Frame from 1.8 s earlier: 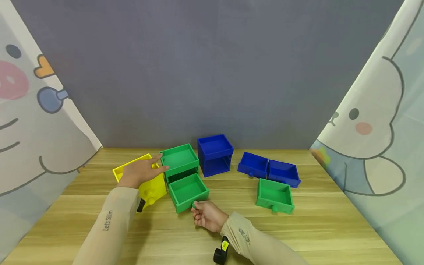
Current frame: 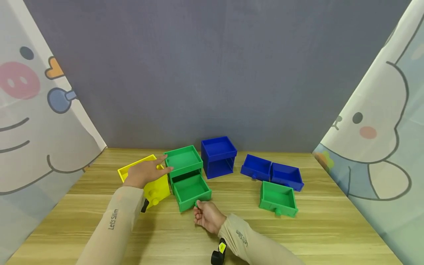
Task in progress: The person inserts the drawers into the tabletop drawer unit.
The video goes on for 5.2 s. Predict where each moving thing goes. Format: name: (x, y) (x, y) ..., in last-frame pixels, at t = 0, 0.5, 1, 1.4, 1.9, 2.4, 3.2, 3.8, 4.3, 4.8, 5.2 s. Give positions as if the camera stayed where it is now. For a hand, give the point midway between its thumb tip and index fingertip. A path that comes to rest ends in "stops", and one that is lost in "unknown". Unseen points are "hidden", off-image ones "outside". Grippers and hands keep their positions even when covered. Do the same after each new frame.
green plastic drawer: (191, 191) (192, 190) (190, 189) (190, 187) (189, 187) (188, 185) stops
right hand: (194, 208) (193, 208) (190, 205) (191, 201) (190, 198) (188, 195) (187, 191) (186, 191) (199, 203) (217, 207) (229, 216)

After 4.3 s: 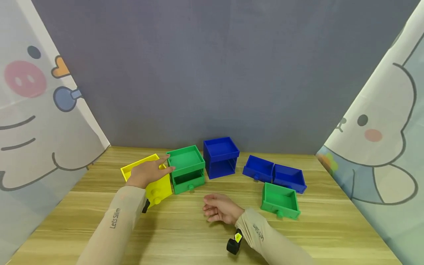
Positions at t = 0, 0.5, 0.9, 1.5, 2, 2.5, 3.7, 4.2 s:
green plastic drawer: (280, 200) (280, 200) (280, 200) (280, 200) (280, 200) (280, 200) (279, 198) (272, 197)
right hand: (201, 203) (218, 208) (231, 216) (263, 222) (280, 226) (285, 222) (280, 215) (274, 215)

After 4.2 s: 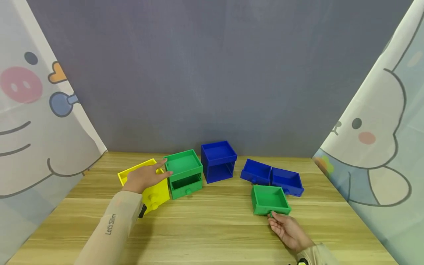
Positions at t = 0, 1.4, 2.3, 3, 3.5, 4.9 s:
green plastic drawer: (270, 200) (232, 196) (210, 192) (197, 192) (195, 191) (193, 190)
right hand: (273, 218) (234, 214) (214, 211) (200, 211) (196, 211) (192, 209)

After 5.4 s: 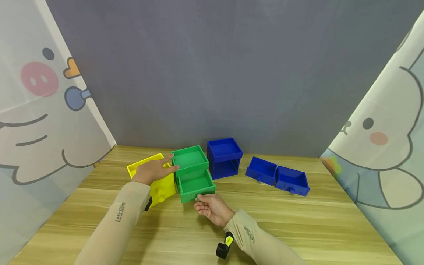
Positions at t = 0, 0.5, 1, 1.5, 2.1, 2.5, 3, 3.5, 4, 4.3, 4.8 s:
green plastic drawer: (196, 184) (196, 183) (198, 181) (199, 181) (196, 180) (196, 180) (195, 178) (194, 178) (196, 175) stops
right hand: (194, 202) (194, 204) (193, 204) (194, 204) (196, 200) (195, 198) (194, 194) (193, 190) (192, 185) (190, 182) (191, 180)

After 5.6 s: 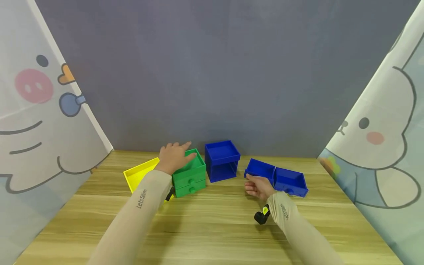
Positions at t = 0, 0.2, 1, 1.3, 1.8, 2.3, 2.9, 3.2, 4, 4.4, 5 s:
blue plastic drawer: (260, 171) (260, 171) (260, 171) (259, 170) (261, 173) (261, 179) (248, 188) (241, 190) (230, 186) stops
left hand: (191, 150) (203, 148) (209, 152) (210, 154) stops
right hand: (246, 179) (257, 181) (260, 184) (258, 181) (262, 184) (262, 193) (253, 206) (246, 207) (234, 202) stops

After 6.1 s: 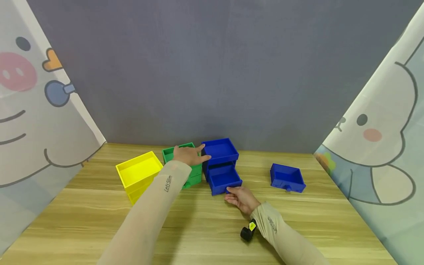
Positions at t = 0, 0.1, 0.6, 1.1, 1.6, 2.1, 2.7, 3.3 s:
right hand: (226, 193) (225, 193) (224, 192) (224, 192) (224, 188) (223, 185) (222, 183) (221, 180)

